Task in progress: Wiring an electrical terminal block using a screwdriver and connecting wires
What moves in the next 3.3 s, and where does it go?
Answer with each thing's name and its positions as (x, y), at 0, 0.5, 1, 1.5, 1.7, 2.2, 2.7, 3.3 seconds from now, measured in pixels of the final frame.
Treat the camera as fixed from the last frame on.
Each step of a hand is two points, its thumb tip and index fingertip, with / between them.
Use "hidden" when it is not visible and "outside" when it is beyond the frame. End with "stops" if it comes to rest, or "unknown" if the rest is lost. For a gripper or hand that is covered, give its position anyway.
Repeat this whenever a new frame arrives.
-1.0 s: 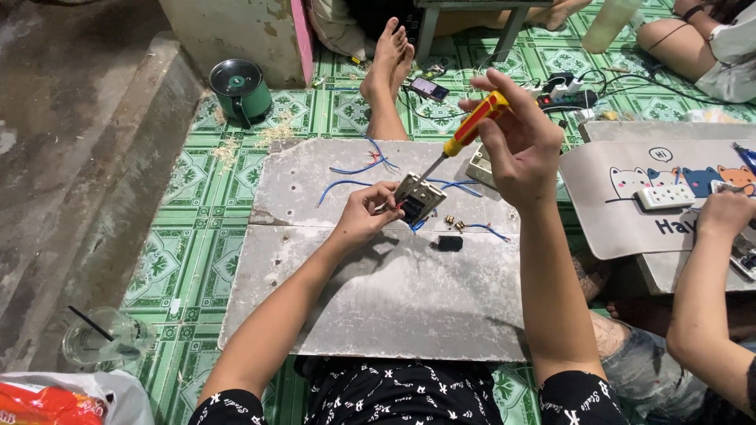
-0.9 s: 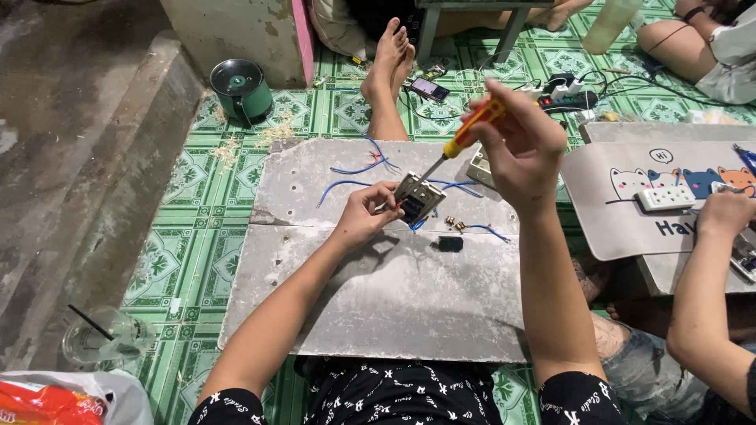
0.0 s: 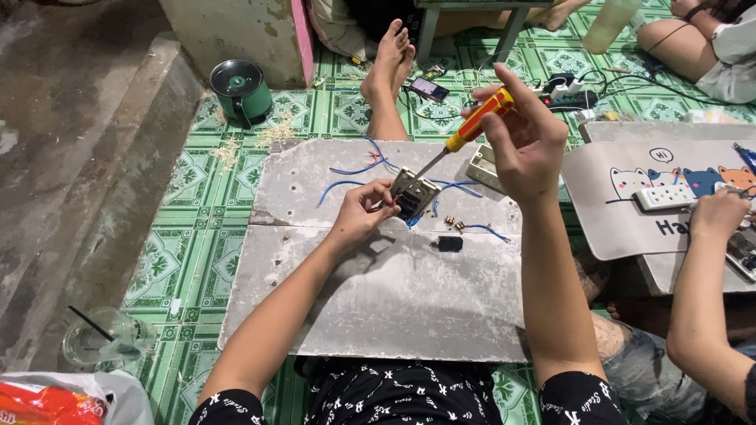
beige socket plate with black terminal block and wires: (413, 196) (408, 191) (409, 192) (406, 188) stops
right hand: (490, 112)/(500, 69) (493, 108)/(504, 62) (489, 108)/(503, 61) (493, 115)/(495, 78) (489, 130)/(497, 87) (498, 122)/(508, 68) (497, 115)/(508, 67) (499, 107)/(508, 64)

